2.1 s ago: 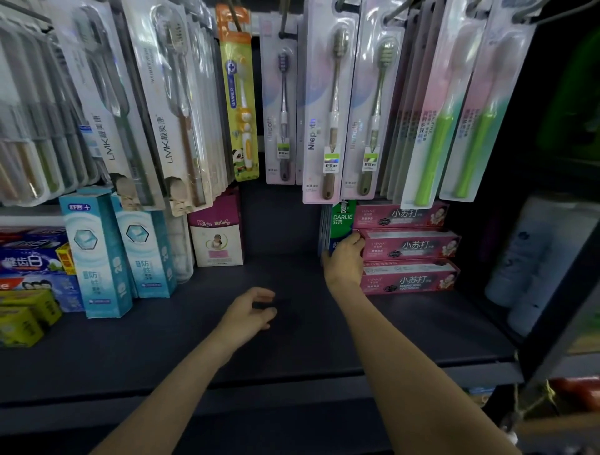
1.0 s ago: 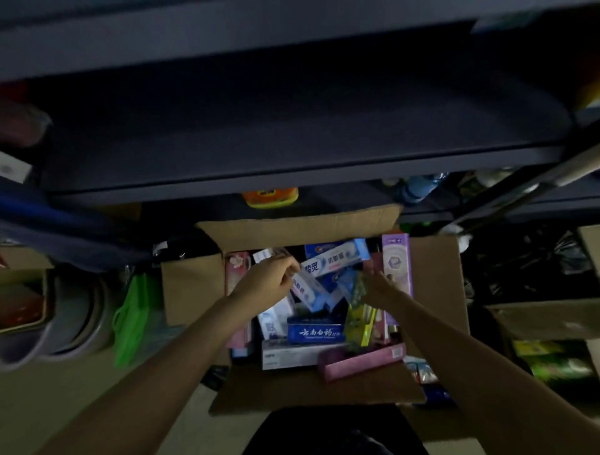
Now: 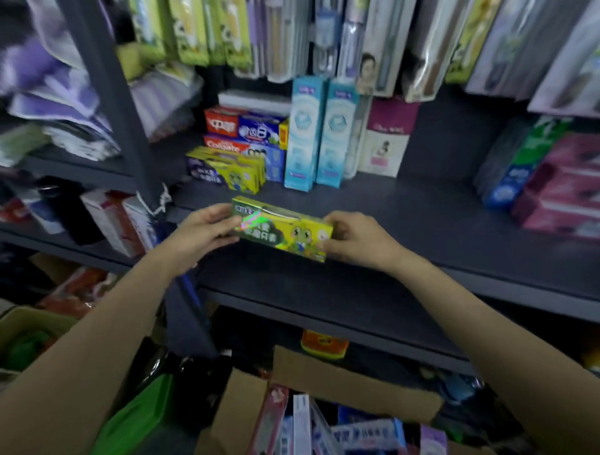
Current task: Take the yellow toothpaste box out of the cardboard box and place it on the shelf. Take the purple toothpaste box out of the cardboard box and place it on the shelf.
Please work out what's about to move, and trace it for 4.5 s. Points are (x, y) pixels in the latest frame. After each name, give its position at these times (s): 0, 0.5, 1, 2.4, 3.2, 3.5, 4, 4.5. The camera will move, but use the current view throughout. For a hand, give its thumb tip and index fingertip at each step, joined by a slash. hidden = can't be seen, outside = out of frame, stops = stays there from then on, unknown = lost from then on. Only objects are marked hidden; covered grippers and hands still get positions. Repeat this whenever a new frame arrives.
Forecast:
yellow children's toothpaste box: (281, 230) (229, 181) (218, 182) stops
purple toothpaste box: hidden hidden hidden outside (537, 208) (459, 192) (336, 161) (337, 144)
left hand: (238, 221)/(245, 208) (209, 210)/(209, 199) (246, 230)/(254, 218) (370, 434)/(372, 428) (545, 230)/(551, 221) (463, 208)/(467, 199) (324, 167)/(324, 155) (303, 184)/(306, 172)
right hand: (317, 248)/(321, 234) (251, 184)/(265, 180) (270, 214)/(261, 191) outside (546, 227)/(553, 209) (458, 215)/(468, 183) (336, 178)/(349, 162) (337, 154)/(352, 146)

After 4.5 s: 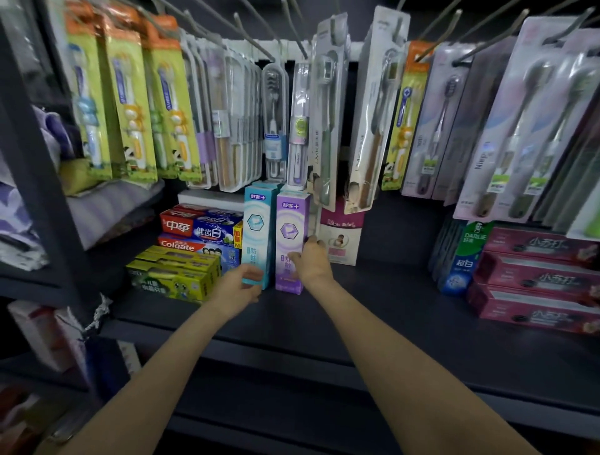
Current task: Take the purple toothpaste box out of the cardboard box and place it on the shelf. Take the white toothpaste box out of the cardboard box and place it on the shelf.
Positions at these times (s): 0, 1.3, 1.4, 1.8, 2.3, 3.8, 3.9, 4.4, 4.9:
purple toothpaste box: (292, 241) (285, 241) (284, 240) (285, 240) (284, 239) hidden hidden (277, 277) (277, 277)
white and blue toothpaste box: hidden hidden hidden hidden hidden outside outside outside (199, 388)
left hand: (256, 287)/(260, 273) (267, 295)/(261, 270) (268, 294)/(259, 266) (268, 292)/(259, 265) (271, 291)/(263, 269) outside outside outside outside/(165, 440)
right hand: (291, 253)/(306, 243) (288, 254)/(300, 256) (287, 254)/(298, 257) (283, 248)/(298, 256) (289, 243)/(298, 254) outside outside outside (233, 404)/(245, 383)

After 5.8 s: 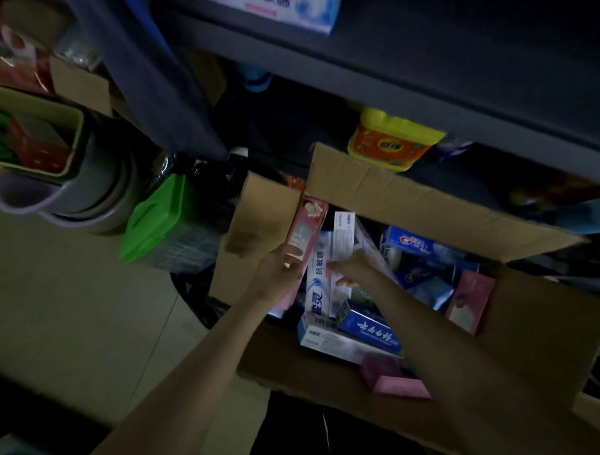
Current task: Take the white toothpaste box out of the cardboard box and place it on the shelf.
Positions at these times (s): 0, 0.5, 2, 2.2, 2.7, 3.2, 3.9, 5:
white and blue toothpaste box: (277, 11) (277, 11) (277, 11) (277, 11) outside outside outside outside
white and blue toothpaste box: (342, 255) (355, 252) outside outside outside outside hidden outside
white and blue toothpaste box: (371, 251) (371, 251) (371, 251) (371, 251) (371, 251) (371, 251) (364, 257) (279, 0)
left hand: (297, 262)/(301, 254) (334, 252)/(329, 235) (241, 5)/outside outside outside outside (326, 266)/(336, 246) (256, 93)/(267, 24)
right hand: (326, 264)/(351, 256) (354, 269)/(350, 241) outside outside outside (333, 24)/outside (369, 279)/(389, 284) (341, 23)/outside

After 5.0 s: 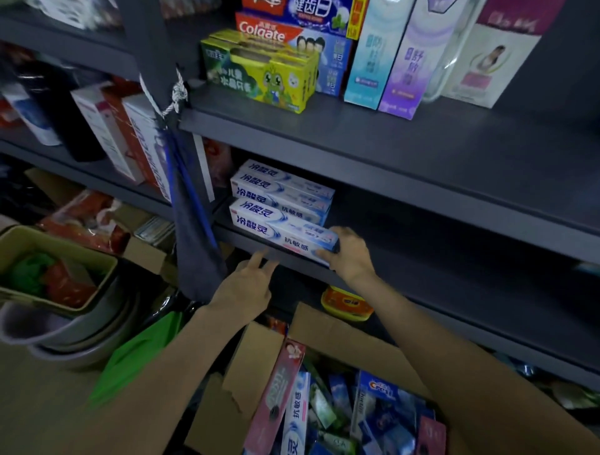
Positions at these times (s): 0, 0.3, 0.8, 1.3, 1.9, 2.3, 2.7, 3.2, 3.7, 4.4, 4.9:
white and blue toothpaste box: (283, 232) (276, 213) (278, 204) stops
white and blue toothpaste box: (296, 415) (296, 415) (296, 415) (288, 422) (344, 343) (290, 245) (270, 224) (269, 219) stops
white and blue toothpaste box: outside outside outside outside outside outside outside outside outside outside (328, 372)
left hand: (269, 283)/(278, 251) (275, 288)/(284, 261) (280, 402)/(286, 388) (273, 406)/(277, 399) (321, 373)/(324, 348) (269, 242)/(281, 214) (269, 248)/(257, 211) (291, 311)/(300, 291) outside/(283, 446) (281, 445)/(288, 426) (310, 378)/(322, 355)
right hand: (314, 251)/(326, 231) (319, 241)/(329, 220) (306, 428)/(316, 423) (286, 415)/(293, 417) (374, 348)/(366, 337) (332, 272)/(346, 249) (308, 247)/(327, 230) (337, 314)/(333, 312) outside outside/(284, 443) (373, 363)/(349, 312)

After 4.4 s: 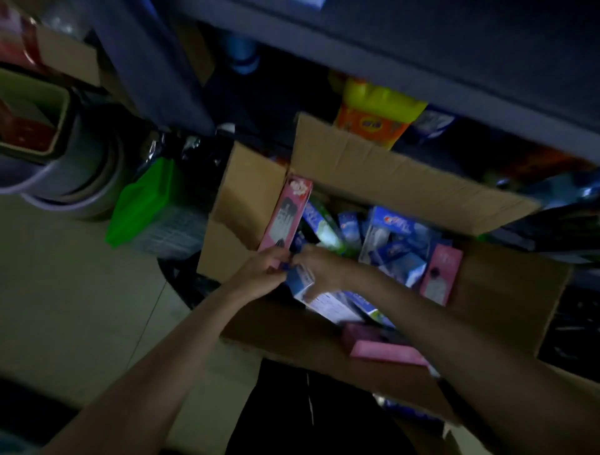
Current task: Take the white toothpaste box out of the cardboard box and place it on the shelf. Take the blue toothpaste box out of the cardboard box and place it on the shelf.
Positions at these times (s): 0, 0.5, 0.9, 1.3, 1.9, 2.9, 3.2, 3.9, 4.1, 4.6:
white and blue toothpaste box: (328, 300) (345, 159) (304, 51) (312, 16) hidden outside outside hidden hidden hidden
dark blue and lime toothpaste box: (367, 308) (367, 308) (367, 308) (367, 308) (367, 308) (367, 308) (367, 308) (367, 308) (334, 267) (379, 234)
left hand: (285, 270)/(292, 254) (310, 192)/(328, 164) (285, 139)/(275, 83) (285, 153)/(272, 78) (308, 96)/(310, 70) outside outside (314, 245)/(325, 222) (310, 256)/(318, 233) (336, 195)/(341, 181)
right hand: (304, 302)/(289, 269) (413, 153)/(377, 75) (375, 81)/(353, 104) (393, 144)/(375, 47) outside outside outside (349, 263)/(351, 249) (346, 278)/(349, 260) (349, 206)/(354, 199)

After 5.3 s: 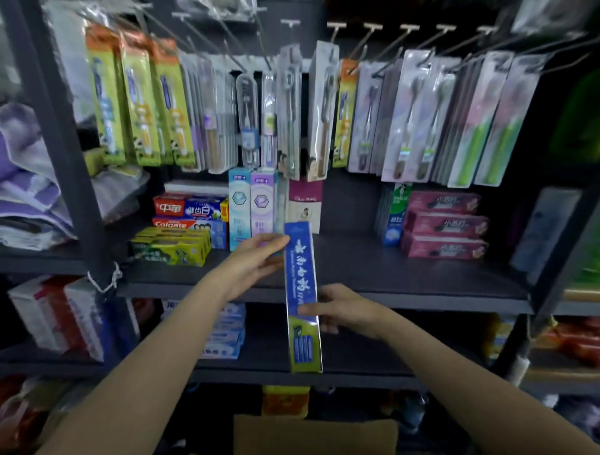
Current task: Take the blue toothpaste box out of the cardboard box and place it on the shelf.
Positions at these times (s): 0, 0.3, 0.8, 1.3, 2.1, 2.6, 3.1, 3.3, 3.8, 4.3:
dark blue and lime toothpaste box: (302, 296) (337, 237) (332, 232) (329, 226) (350, 258) (338, 242) (366, 210) (368, 215) (346, 260) (323, 239)
left hand: (290, 239)/(290, 240) (317, 278)/(315, 274) (287, 251)/(284, 239) (279, 214)/(284, 233) (326, 231)/(324, 221) (311, 212)/(316, 212) (348, 179)/(352, 176) (352, 182)/(355, 182) (303, 261)/(303, 249) (293, 265)/(294, 255)
right hand: (296, 310)/(298, 311) (327, 240)/(324, 246) (368, 207)/(368, 209) (372, 197)/(374, 202) (351, 197)/(356, 199) (362, 226)/(358, 240) (386, 245)/(383, 241) (389, 249)/(390, 245) (380, 262)/(376, 249) (350, 238)/(346, 229)

